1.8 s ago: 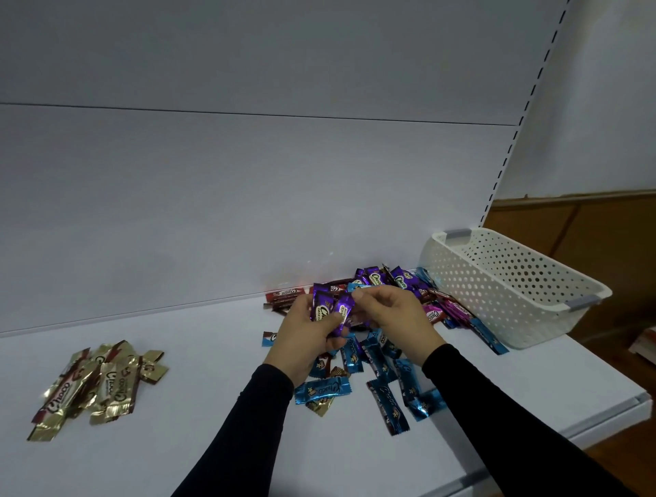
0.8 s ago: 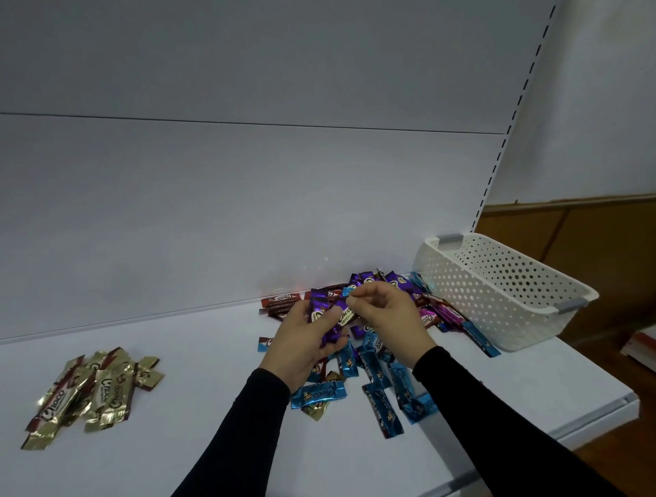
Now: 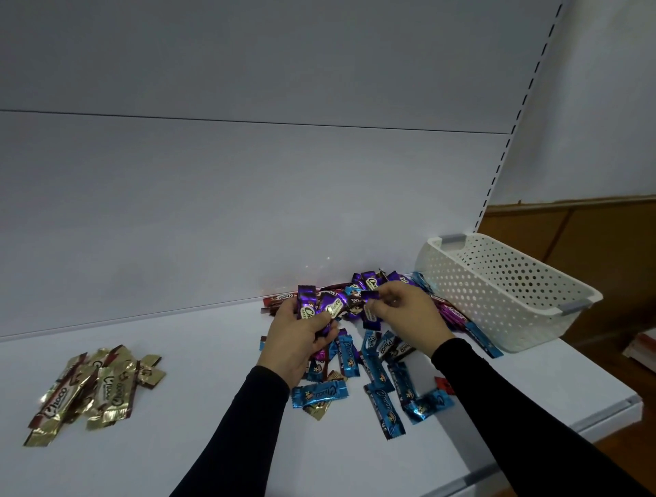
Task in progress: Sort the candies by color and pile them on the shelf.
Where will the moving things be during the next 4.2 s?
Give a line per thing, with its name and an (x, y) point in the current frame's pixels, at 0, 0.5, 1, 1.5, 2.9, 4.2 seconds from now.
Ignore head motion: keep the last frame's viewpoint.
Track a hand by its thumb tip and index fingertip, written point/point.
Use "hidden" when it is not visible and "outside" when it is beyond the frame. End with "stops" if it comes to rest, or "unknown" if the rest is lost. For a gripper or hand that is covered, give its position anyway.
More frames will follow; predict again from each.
bunch of purple candies: (319, 303) (328, 310) (299, 299) (303, 299) outside outside
purple candy bar: hidden hidden hidden (347, 344) outside hidden
left hand: (328, 313)/(318, 298) (338, 315)/(333, 301) (316, 306)/(301, 294) (320, 309)/(305, 295) outside outside
right hand: (367, 299)/(371, 300) (352, 307)/(348, 307) (354, 320)/(350, 321) (342, 330)/(344, 329) outside outside

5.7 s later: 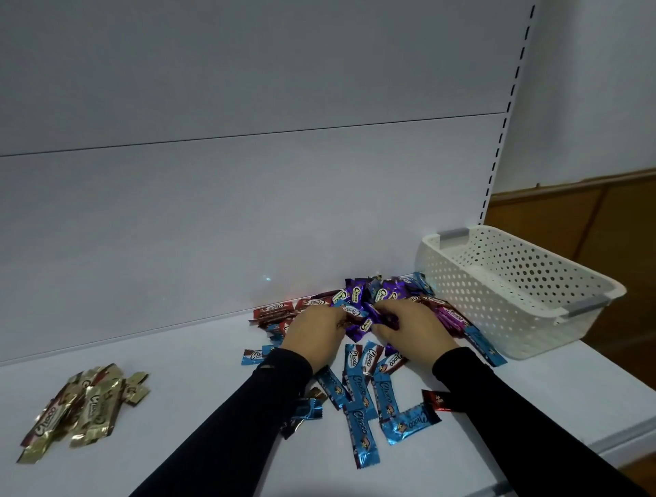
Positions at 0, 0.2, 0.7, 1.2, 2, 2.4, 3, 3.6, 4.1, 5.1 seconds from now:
bunch of purple candies: hidden (341, 334) (315, 338) (320, 342) (335, 321) (321, 317) (314, 318) (314, 314) (311, 315) (321, 322)
left hand: (341, 320)/(344, 320) (333, 332)/(340, 329) (308, 340)/(313, 317) (327, 341)/(325, 313) (333, 329)/(336, 306) (319, 323)/(320, 307) (316, 324)/(316, 305) (319, 322)/(314, 301) (316, 320)/(310, 301) (329, 327)/(318, 304)
right hand: (373, 325)/(373, 309) (366, 334)/(358, 322) (364, 308)/(359, 304) (362, 306)/(358, 304) (348, 317)/(345, 315) (367, 327)/(362, 312) (361, 332)/(358, 319) (346, 316)/(352, 314) (347, 322)/(354, 327) (381, 285)/(400, 287)

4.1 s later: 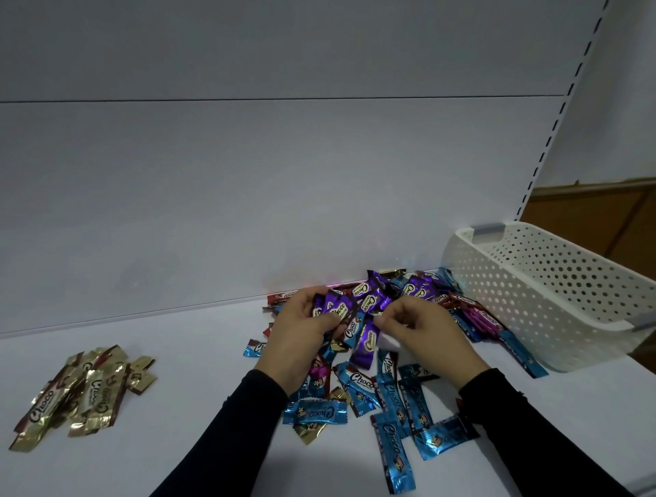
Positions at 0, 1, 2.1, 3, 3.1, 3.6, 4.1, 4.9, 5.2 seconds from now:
bunch of purple candies: (334, 307) (345, 315) outside outside outside hidden hidden hidden hidden
purple candy bar: hidden (421, 284) (45, 383) outside outside hidden hidden hidden hidden
bunch of purple candies: hidden hidden hidden hidden hidden hidden (367, 308) (376, 302) (379, 293)
left hand: (340, 313)/(333, 292) (355, 322)/(343, 295) outside outside outside outside (341, 332)/(333, 317) (362, 322)/(363, 311) (376, 298)/(376, 288)
right hand: (375, 318)/(383, 324) (408, 279)/(427, 282) (64, 354)/(57, 354) outside outside (67, 434)/(92, 363) (401, 325)/(406, 298) (407, 297)/(403, 291) (408, 283)/(410, 282)

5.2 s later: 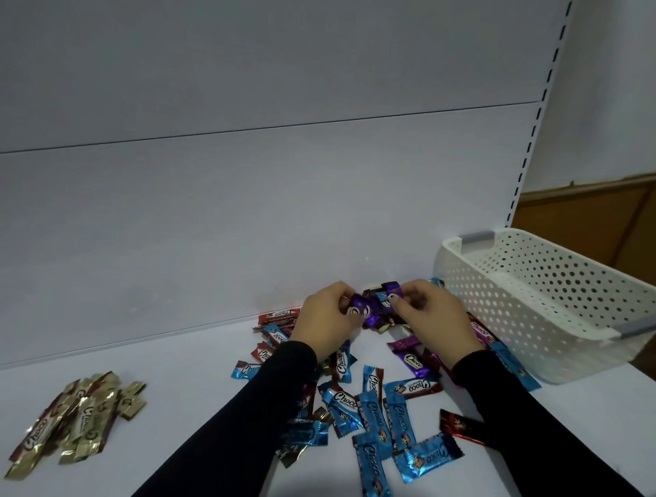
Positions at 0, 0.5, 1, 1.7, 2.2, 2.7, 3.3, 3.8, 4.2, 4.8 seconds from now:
bunch of purple candies: (362, 309) (335, 312) (316, 309) (319, 312) (322, 310) (317, 307) (308, 305) (142, 331) outside outside
purple candy bar: hidden hidden hidden hidden (363, 306) (357, 303) (353, 297) (225, 310) outside outside
left hand: (361, 314)/(360, 304) (335, 303)/(346, 303) (323, 311)/(325, 308) (322, 301)/(328, 303) (329, 309)/(329, 305) (323, 308)/(321, 303) (314, 306)/(312, 303) (150, 336)/(143, 318) outside outside
right hand: (392, 298)/(395, 296) (345, 307)/(346, 304) (362, 321)/(369, 316) (355, 316)/(354, 301) (379, 310)/(380, 299) (350, 311)/(367, 306) (360, 297)/(362, 299) (238, 310)/(232, 309) outside outside

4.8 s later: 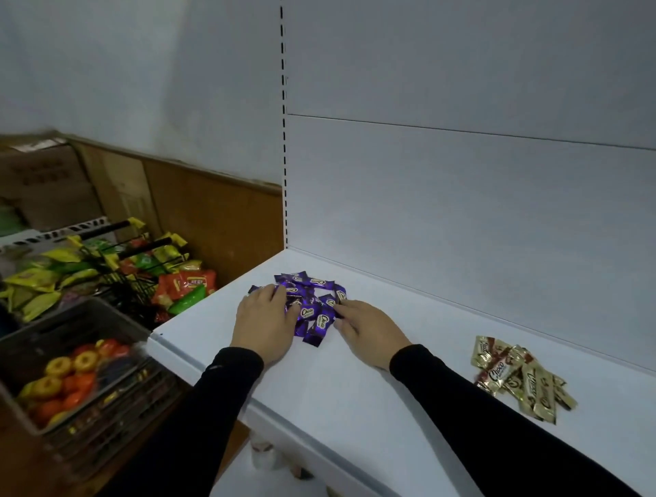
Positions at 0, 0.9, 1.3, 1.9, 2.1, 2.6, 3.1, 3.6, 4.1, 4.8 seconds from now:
left hand: (296, 300)/(282, 287) outside/(643, 388) outside outside outside outside outside outside outside outside
right hand: (339, 320)/(336, 316) outside outside outside outside outside outside outside outside outside

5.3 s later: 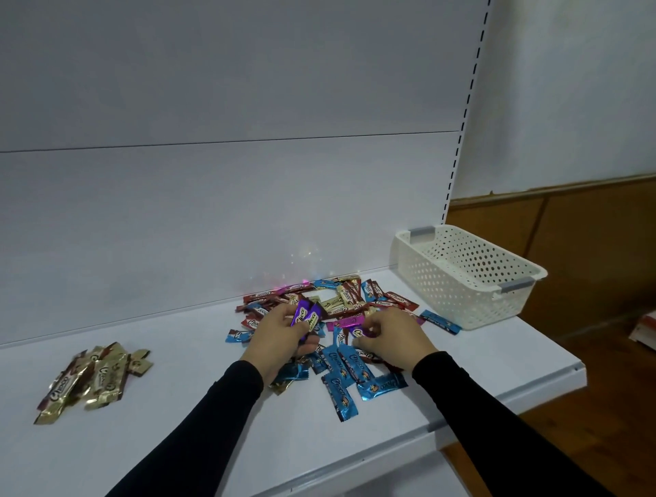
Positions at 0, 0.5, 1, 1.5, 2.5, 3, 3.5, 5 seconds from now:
bunch of purple candies: (305, 314) (305, 315) (326, 333) (264, 313) outside outside outside hidden
purple candy bar: (358, 333) (347, 326) (334, 344) hidden hidden hidden hidden hidden
left hand: (308, 320)/(304, 309) (308, 323)/(303, 308) (333, 338)/(327, 328) (264, 318)/(260, 312) outside outside outside (288, 381)/(289, 360)
right hand: (351, 338)/(362, 331) (357, 328)/(355, 321) (340, 341)/(353, 337) (357, 333)/(348, 324) (22, 405)/(30, 368) outside outside (331, 371)/(334, 347)

